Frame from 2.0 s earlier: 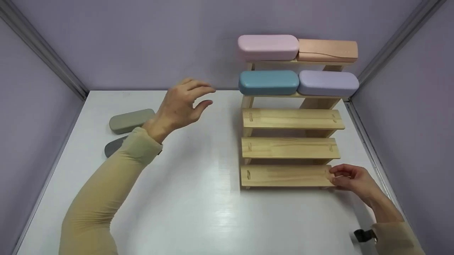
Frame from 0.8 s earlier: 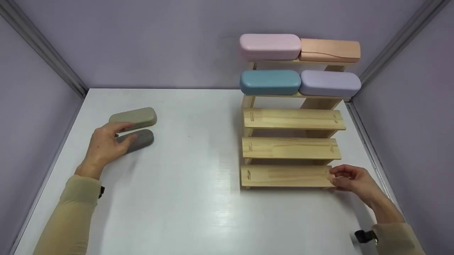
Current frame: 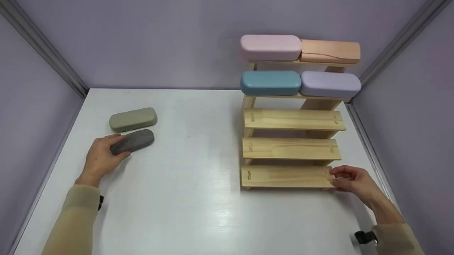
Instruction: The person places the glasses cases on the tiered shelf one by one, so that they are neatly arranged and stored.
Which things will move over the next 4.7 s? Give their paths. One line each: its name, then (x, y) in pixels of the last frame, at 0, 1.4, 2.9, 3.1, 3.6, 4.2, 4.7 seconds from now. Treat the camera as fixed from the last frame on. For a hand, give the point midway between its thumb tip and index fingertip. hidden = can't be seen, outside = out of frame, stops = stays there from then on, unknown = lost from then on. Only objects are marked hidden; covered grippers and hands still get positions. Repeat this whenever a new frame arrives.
dark gray fabric glasses case: (131, 142) (135, 144) (186, 120) (198, 117) (233, 116) (266, 119) (299, 123)
left hand: (130, 145) (134, 146) (184, 122) (196, 119) (229, 117) (261, 119) (292, 123)

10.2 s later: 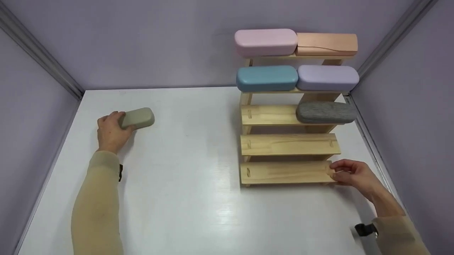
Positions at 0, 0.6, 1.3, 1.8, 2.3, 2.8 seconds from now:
olive green glasses case: (132, 119) (133, 121) (133, 121) (139, 119) (148, 118) (161, 116)
left hand: (132, 119) (131, 122) (131, 123) (136, 121) (145, 120) (157, 119)

